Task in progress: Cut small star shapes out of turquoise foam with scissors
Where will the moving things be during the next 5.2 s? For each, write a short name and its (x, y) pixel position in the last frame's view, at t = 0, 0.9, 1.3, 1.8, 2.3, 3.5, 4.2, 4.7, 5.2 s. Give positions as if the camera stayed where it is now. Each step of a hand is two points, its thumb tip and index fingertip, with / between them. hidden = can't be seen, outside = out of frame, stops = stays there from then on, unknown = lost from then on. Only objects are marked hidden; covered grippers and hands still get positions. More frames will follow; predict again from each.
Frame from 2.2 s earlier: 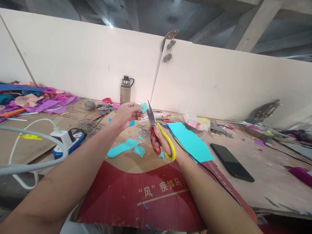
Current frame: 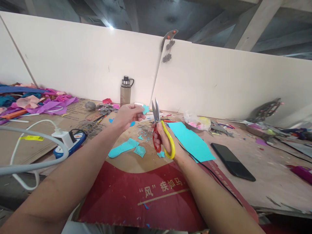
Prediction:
scissors with red and yellow handles: (159, 126) (171, 122) (168, 121) (166, 123) (170, 122) (159, 127) stops
small turquoise foam star: (145, 109) (157, 124) (152, 118) (150, 115) (155, 122) (147, 113) stops
left hand: (147, 109)/(143, 111) (159, 118)/(154, 125) (155, 118)/(151, 119) (154, 116)/(150, 118) (158, 122)/(153, 125) (149, 114)/(145, 116) stops
right hand: (157, 121)/(154, 128) (159, 124)/(164, 118) (161, 117)/(161, 119) (154, 123)/(160, 120) (158, 123)/(163, 118) (153, 123)/(156, 132) (153, 125)/(153, 135) (152, 126)/(156, 138) (156, 124)/(150, 132)

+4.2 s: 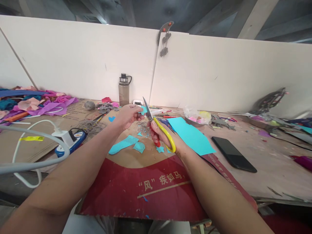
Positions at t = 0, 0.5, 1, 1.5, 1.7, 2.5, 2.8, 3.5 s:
scissors with red and yellow handles: (155, 124) (154, 124) (155, 124) (154, 124) (154, 124) (161, 120) (156, 121) (154, 124)
right hand: (150, 120)/(151, 130) (149, 122)/(154, 133) (152, 120)/(148, 128) (151, 120)/(148, 130) (150, 120)/(149, 130) (155, 115)/(155, 121) (152, 117)/(151, 124) (149, 121)/(150, 130)

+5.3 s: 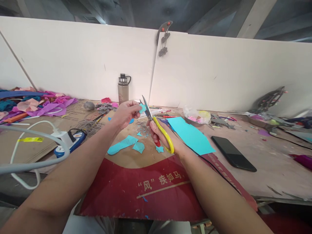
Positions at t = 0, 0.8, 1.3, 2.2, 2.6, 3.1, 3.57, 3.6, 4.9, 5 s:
scissors with red and yellow handles: hidden (163, 118) (164, 116) (167, 116) (167, 117) (170, 116) (172, 115) (172, 115) (169, 115) (169, 116)
small turquoise foam star: (142, 108) (144, 108) (150, 113) (154, 118) (155, 119) (157, 117) (160, 115) (160, 115) (157, 117) (157, 118)
left hand: (144, 108)/(139, 108) (145, 109)/(140, 110) (151, 114)/(149, 111) (154, 117)/(150, 121) (154, 110)/(151, 119) (151, 127)/(150, 128) (156, 143)/(159, 144) (156, 143)/(159, 145) (156, 123)/(155, 126) (156, 123)/(155, 127)

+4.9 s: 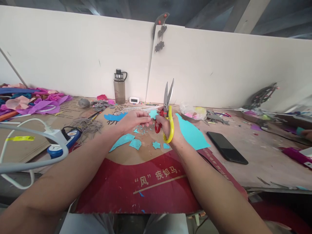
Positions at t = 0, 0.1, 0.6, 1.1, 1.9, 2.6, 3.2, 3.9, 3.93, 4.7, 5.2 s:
scissors with red and yellow handles: (165, 112) (165, 112) (164, 112) (163, 113) (160, 115) (162, 114) (152, 118) stops
small turquoise foam star: (154, 114) (153, 114) (153, 114) (149, 115) (147, 112) (150, 115) (139, 106) stops
left hand: (152, 119)/(151, 123) (152, 119)/(151, 123) (152, 117)/(151, 121) (149, 118)/(147, 119) (149, 113)/(145, 113) (151, 117)/(148, 117) (140, 108)/(136, 109) stops
right hand: (157, 118)/(159, 110) (156, 118)/(159, 110) (156, 118)/(158, 110) (153, 115)/(157, 110) (151, 112)/(154, 113) (152, 117)/(156, 110) (147, 115)/(150, 123) (145, 118)/(147, 125) stops

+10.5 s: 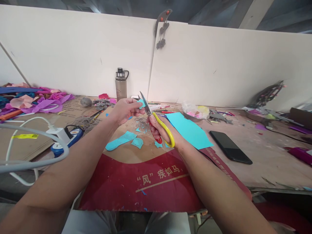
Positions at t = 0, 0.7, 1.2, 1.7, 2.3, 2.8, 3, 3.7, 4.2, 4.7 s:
scissors with red and yellow handles: (152, 118) (152, 117) (152, 117) (157, 116) (165, 112) (169, 110) (168, 112) (152, 119) stops
small turquoise foam star: (142, 103) (142, 104) (143, 104) (146, 107) (151, 107) (156, 112) (155, 113) (141, 104) stops
left hand: (145, 104)/(140, 106) (145, 106)/(142, 108) (147, 106)/(142, 109) (149, 109)/(147, 109) (151, 107)/(148, 112) (155, 109)/(154, 110) (157, 112)/(153, 116) (142, 104)/(138, 106) stops
right hand: (148, 114)/(152, 123) (149, 113)/(152, 122) (149, 112)/(152, 122) (152, 109)/(153, 118) (156, 108)/(158, 110) (156, 111)/(160, 107) (156, 113)/(161, 108) (148, 117)/(147, 125) (147, 116)/(147, 124) (147, 116)/(150, 126)

